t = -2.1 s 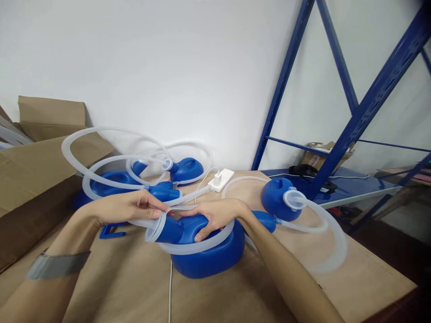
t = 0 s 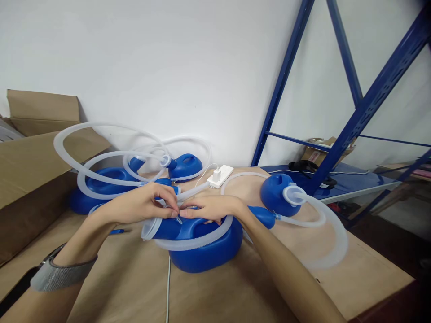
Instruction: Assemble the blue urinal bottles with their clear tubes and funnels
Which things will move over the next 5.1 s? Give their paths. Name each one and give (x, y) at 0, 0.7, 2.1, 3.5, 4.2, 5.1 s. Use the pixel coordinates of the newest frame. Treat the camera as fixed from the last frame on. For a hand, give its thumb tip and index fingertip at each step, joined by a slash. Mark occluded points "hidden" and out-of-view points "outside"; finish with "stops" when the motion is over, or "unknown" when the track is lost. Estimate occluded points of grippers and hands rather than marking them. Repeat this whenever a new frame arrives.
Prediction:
blue urinal bottle: (204, 241) (204, 242) (204, 242) (200, 248) (200, 248) (199, 252)
left hand: (179, 215)/(178, 220) (174, 219)/(173, 217) (161, 209)/(159, 196) (154, 209)/(139, 196) (151, 209)/(142, 194) (150, 221)/(143, 190)
right hand: (176, 220)/(176, 213) (175, 228)/(175, 220) (175, 223)/(173, 213) (170, 231)/(163, 200) (171, 230)/(163, 199) (171, 243)/(152, 205)

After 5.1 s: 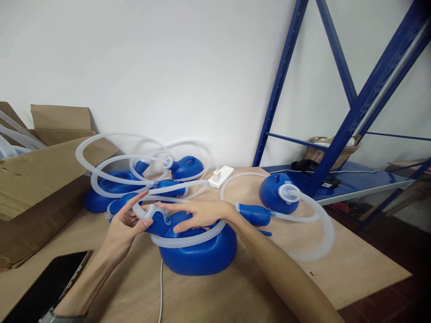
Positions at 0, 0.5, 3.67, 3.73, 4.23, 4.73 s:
blue urinal bottle: (197, 245) (200, 234) hidden hidden hidden hidden
left hand: (153, 216)/(147, 190) (122, 197)/(123, 199) (158, 227)/(162, 208) (159, 227)/(163, 208) (162, 228)/(167, 208) (163, 227)/(168, 209)
right hand: (171, 235)/(155, 203) (187, 216)/(177, 195) unknown

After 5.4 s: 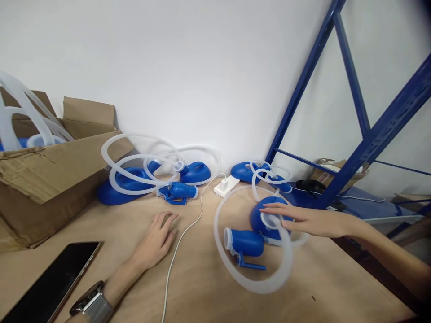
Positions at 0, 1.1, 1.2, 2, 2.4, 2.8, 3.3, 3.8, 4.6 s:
blue urinal bottle: (269, 218) (239, 213) stops
blue funnel with handle: (246, 243) (194, 244) (195, 243) (195, 240) (194, 242) (195, 241) (196, 243) (195, 235) (196, 250)
clear plastic lid: (227, 239) (180, 237) (180, 235) (181, 238) (181, 240) (179, 236) (154, 225) (152, 218) (165, 224)
white plastic ring: hidden hidden hidden hidden hidden (179, 235) (180, 238) (181, 227) (180, 245)
left hand: (172, 228)/(178, 216) (182, 241)/(181, 214) (183, 241)/(184, 215) (174, 241)/(191, 233) (172, 238)/(189, 230) (177, 226)/(183, 224) (160, 210)/(158, 213) (163, 217)/(146, 201) (187, 248)/(164, 262)
right hand: (278, 225)/(261, 208) (178, 217)/(173, 205) (185, 214)/(179, 202) (186, 248)/(189, 221) (188, 244)/(184, 229) (191, 242)/(187, 229) (193, 246)/(187, 232) (190, 248)/(193, 219) (195, 267)/(189, 233)

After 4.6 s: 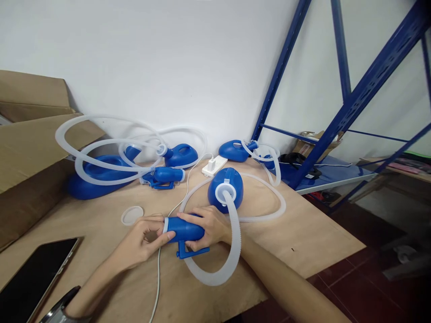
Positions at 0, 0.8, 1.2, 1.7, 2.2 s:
blue funnel with handle: (184, 230) (179, 222) (152, 208) (158, 214) (159, 211)
clear tube with cap: (228, 269) (228, 269) (228, 269) (238, 281) (241, 283)
white plastic ring: (166, 228) (137, 221) stops
left hand: (174, 229)/(151, 246) (172, 224)/(167, 202) (142, 196)/(140, 203) (148, 200)/(143, 217) (148, 200)/(146, 204)
right hand: (185, 245)/(176, 215) (174, 243)/(180, 204) (181, 221)/(181, 221) (184, 215)/(182, 218) (186, 209)/(181, 214)

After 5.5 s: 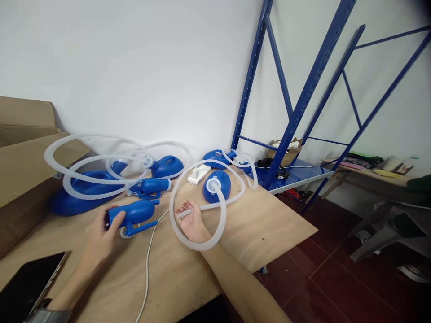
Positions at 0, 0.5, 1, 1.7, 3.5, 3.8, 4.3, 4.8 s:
blue urinal bottle: (217, 187) (217, 187) (219, 185) (218, 186) (211, 198) (211, 193) (217, 193) (217, 197)
blue funnel with handle: (133, 214) (143, 214) (150, 216) stops
clear tube with cap: hidden (211, 245) (211, 244) (221, 246) (181, 195) (168, 187) (201, 227) (206, 227)
left hand: (121, 210)/(119, 208) (139, 217)/(132, 213) (195, 201)/(197, 191) (211, 198)/(213, 192) (202, 173)/(202, 175) (193, 167)/(192, 168) (187, 185)/(186, 184) (164, 197)/(159, 200)

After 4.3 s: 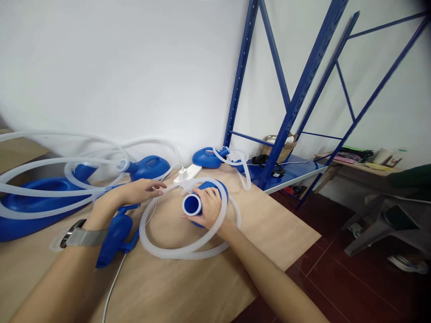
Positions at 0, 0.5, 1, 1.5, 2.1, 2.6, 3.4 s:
blue urinal bottle: (205, 199) (205, 203) (205, 205) (204, 207) stops
blue funnel with handle: (114, 237) (114, 237) (114, 237) (114, 237) (113, 238) (127, 223) (124, 226)
clear tube with cap: (178, 252) (178, 263) stops
white plastic ring: (82, 260) (82, 260) (84, 261) (85, 234) (105, 236) (101, 229) (105, 232)
left hand: (167, 192)/(168, 190) (133, 211)/(130, 213) (90, 259)/(101, 250) (89, 236)/(92, 220) (118, 237)/(122, 222) (115, 234)/(109, 213) (118, 228)/(115, 216)
right hand: (182, 215)/(189, 191) (189, 211)/(187, 189) (185, 210)/(186, 188) (183, 214)/(179, 198) (137, 248)/(126, 223) (133, 243)/(144, 198) (130, 246)/(139, 209)

